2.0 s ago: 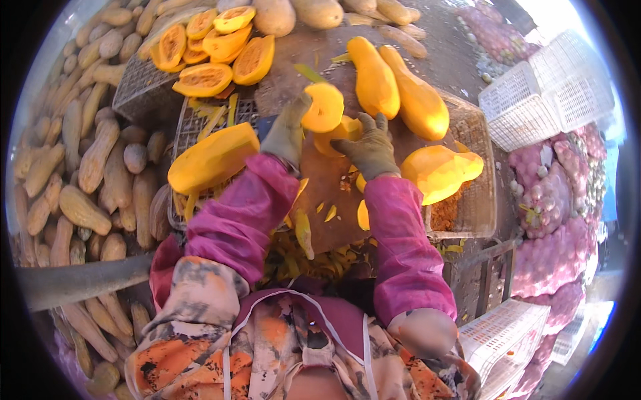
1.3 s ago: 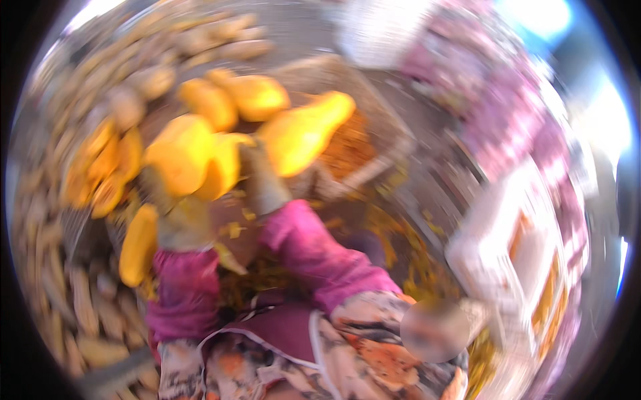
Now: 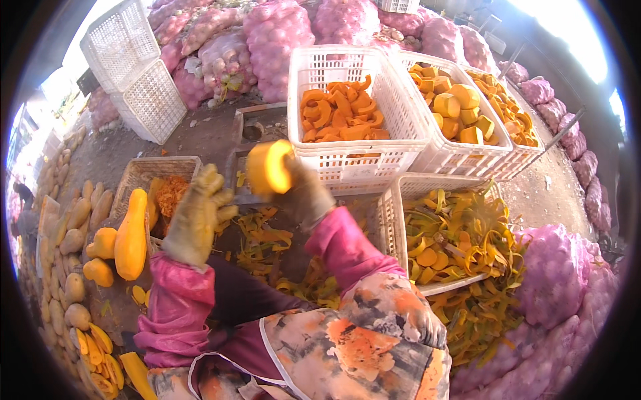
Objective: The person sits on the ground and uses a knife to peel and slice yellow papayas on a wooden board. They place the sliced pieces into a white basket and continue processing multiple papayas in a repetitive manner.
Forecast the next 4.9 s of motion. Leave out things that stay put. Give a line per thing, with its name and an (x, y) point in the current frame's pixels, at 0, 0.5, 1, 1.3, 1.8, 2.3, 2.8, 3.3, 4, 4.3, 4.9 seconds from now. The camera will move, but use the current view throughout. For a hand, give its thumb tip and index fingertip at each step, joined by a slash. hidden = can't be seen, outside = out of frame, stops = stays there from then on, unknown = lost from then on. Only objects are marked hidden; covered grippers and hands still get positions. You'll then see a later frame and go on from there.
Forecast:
cleaver with wooden handle: (140, 340) (140, 340) (140, 340) (140, 340) (140, 330) (103, 328) (89, 318) (111, 345) (139, 341) (135, 338) (128, 333)
peeled papaya with cut end: (137, 374) (137, 374) (137, 374) (147, 373) (149, 368) (136, 376) (118, 358) (120, 365) (120, 358) (115, 365) hidden
left hand: (193, 185)/(211, 171) (90, 278)/(96, 267) (114, 370)/(114, 365) (146, 398)/outside (153, 394)/(159, 388) (131, 390)/(139, 390) (125, 352)/(109, 351) (132, 360)/(115, 366) (133, 359)/(121, 364) (121, 358)/(112, 366) outside
right hand: (289, 156)/(269, 155) (345, 86)/(344, 101) (151, 226)/(153, 225) (167, 328)/(161, 318) (162, 346)/(161, 333) (129, 354)/(124, 348) (119, 343)/(115, 338) (131, 351)/(130, 346) (147, 349)/(150, 347) (162, 351)/(168, 345) (145, 336)/(149, 332)

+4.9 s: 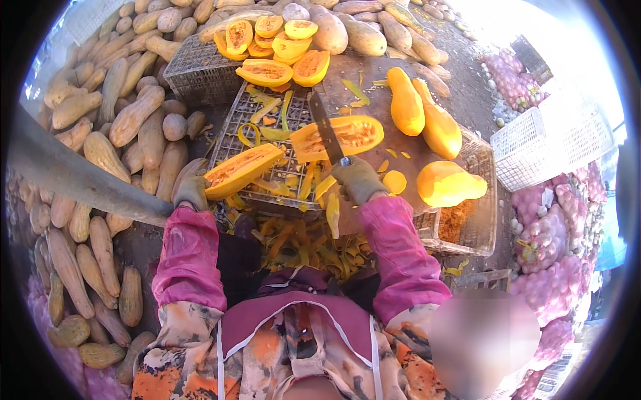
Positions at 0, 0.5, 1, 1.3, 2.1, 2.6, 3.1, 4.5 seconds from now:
cleaver with wooden handle: (324, 126) (405, 152) (468, 172) (469, 171) (476, 167) (442, 173) (371, 181) (376, 134)
papaya half: (243, 170) (326, 90) (360, 70) stops
papaya half: (339, 138) (339, 138) (341, 116) (333, 94) (313, 53) stops
long peeled papaya: (405, 102) (405, 102) (405, 102) (405, 102) (407, 88) (363, 144) (278, 158) (280, 152)
left hand: (207, 184)/(202, 179) (314, 101)/(304, 94) (342, 121)/(348, 114) (338, 98)/(340, 95) (422, 109)/(418, 100) (353, 150)/(355, 123) (327, 183)/(326, 147) (328, 172)/(314, 155)
right hand: (332, 169)/(335, 172) (389, 198)/(388, 195) (434, 218)/(437, 210) (434, 218)/(436, 212) (436, 213)/(442, 206) (417, 222)/(417, 214) (360, 228)/(364, 228) (372, 173)/(371, 181)

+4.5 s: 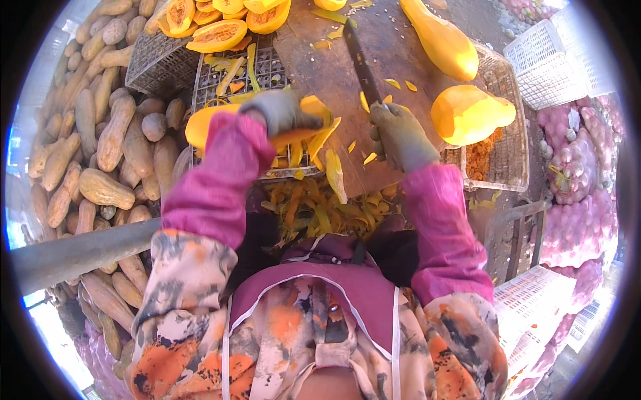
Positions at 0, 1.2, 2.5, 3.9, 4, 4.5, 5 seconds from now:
cleaver with wooden handle: (362, 65) (340, 69) (322, 72) (314, 59) (314, 55) (410, 95) (435, 176)
long peeled papaya: (250, 120) (298, 95) (309, 82) (288, 96) (299, 95) (314, 96) (330, 98)
round papaya end slices: (369, 102) (369, 102) (369, 102) (369, 102) (369, 102) (369, 102) (398, 119)
left hand: (316, 124)/(297, 107) (300, 110)/(295, 81) (304, 91)/(289, 60) (288, 87)/(287, 67) (301, 85)/(294, 61) (360, 63)/(353, 36) (400, 112)/(399, 95)
right hand: (368, 115)/(370, 125) (344, 109)/(339, 119) (319, 123)/(326, 126) (303, 112)/(313, 114) (304, 105)/(314, 106) (392, 159)/(392, 158) (395, 199)/(387, 199)

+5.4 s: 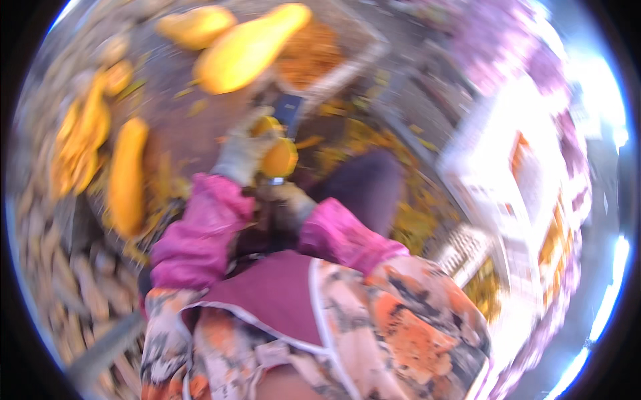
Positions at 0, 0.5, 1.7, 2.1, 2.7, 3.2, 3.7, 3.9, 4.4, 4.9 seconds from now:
cleaver with wooden handle: (286, 115) (533, 291) (133, 128) (117, 167) (123, 151) (131, 126) (187, 107) (169, 104) (165, 118) (171, 122)
long peeled papaya: (127, 176) (127, 176) (127, 177) (125, 196) (116, 183) (121, 190) (116, 190) stops
round papaya end slices: (274, 148) (493, 332) hidden hidden hidden hidden hidden hidden hidden hidden
peeled papaya chunk: hidden hidden hidden (89, 172) (89, 172) (89, 172) (127, 111) (143, 126) (144, 124) (143, 100)
left hand: (279, 135)/(272, 110) (574, 269)/(587, 191) (143, 194)/(112, 185) (142, 193)/(111, 185) (137, 177)/(110, 168) (133, 176)/(115, 162) (164, 112)/(152, 91) (182, 130)/(161, 110) (178, 134)/(155, 113) (183, 165)/(156, 156)
right hand: (262, 186)/(256, 189) (489, 294)/(496, 286) (149, 142)/(161, 145) (130, 174)/(142, 170) (141, 160)/(156, 166) (160, 133)/(173, 135) (221, 141)/(226, 144) (202, 138)/(214, 139) (188, 141)/(198, 144) (198, 145)/(207, 149)

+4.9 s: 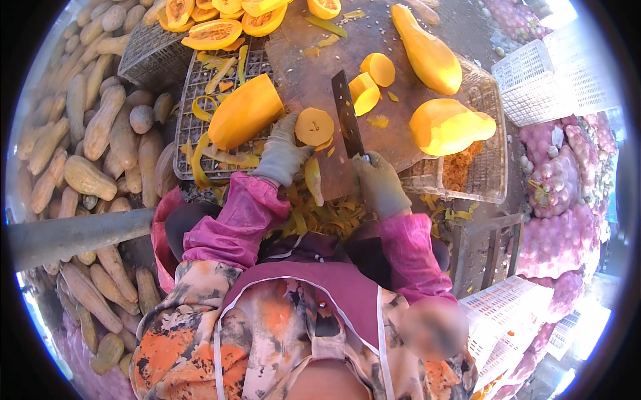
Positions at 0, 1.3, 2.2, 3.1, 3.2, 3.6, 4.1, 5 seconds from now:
cleaver with wooden handle: (347, 114) (375, 143) (369, 149) stops
peeled papaya chunk: (378, 69) (378, 69) (378, 69) (378, 69) (378, 69) (378, 69) (378, 69) (407, 60)
peeled papaya chunk: (364, 93) (364, 93) (364, 93) (364, 93) (364, 93) (364, 93) (364, 93) (346, 73)
thick papaya round pieces: (314, 127) (296, 131) (332, 161) (407, 162) (455, 199) (500, 383) hidden hidden
left hand: (311, 147)/(292, 113) (294, 128)/(300, 108) (326, 156)/(335, 153) (397, 153)/(400, 131) (438, 169)/(441, 139) (450, 131)/(446, 113) (323, 50)/(329, 46) (344, 83)/(331, 66)
right hand: (353, 158)/(352, 164) (369, 192)/(381, 187) (317, 169)/(321, 162) (424, 163)/(408, 142) (473, 210)/(468, 182) (497, 399)/(504, 393) (453, 386)/(449, 388) (364, 85)/(369, 57)

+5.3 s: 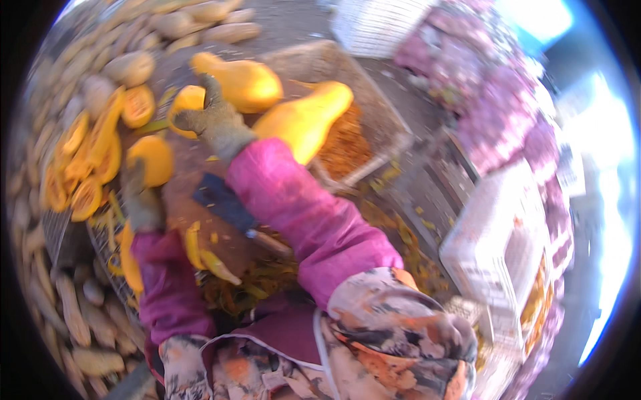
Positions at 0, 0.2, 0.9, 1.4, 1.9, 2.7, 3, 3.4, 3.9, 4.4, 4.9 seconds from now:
cleaver with wooden handle: (224, 203) (224, 203) (224, 203) (224, 203) (224, 203) (224, 203) (210, 195) (102, 171) (124, 218) (105, 245) (135, 233)
long peeled papaya: (129, 258) (129, 258) (129, 258) (129, 258) (129, 258) (129, 258) (129, 242) (136, 235) (111, 249) (118, 251) (118, 250)
peeled papaya chunk: (188, 110) (369, 145) (534, 294) hidden hidden hidden hidden hidden hidden hidden hidden
peeled papaya chunk: (150, 160) (288, 152) (404, 162) (390, 138) (386, 129) hidden hidden hidden hidden hidden hidden
left hand: (159, 167)/(143, 151) (277, 174)/(252, 129) (401, 160)/(412, 137) (364, 145)/(363, 122) (367, 136)/(359, 115) (108, 261)/(99, 257) (118, 265)/(126, 259) (130, 256)/(133, 249) (122, 236)/(98, 222) (131, 252)/(112, 230) (132, 255)/(111, 239)
right hand: (189, 115)/(197, 83) (397, 147)/(350, 106) (546, 295)/(551, 303) (530, 276)/(533, 278) (516, 274)/(518, 271) (392, 222)/(384, 200) (242, 233)/(250, 208) (135, 219)/(139, 210) (147, 246)/(147, 241) (152, 271)/(159, 266) (167, 256)/(174, 256)

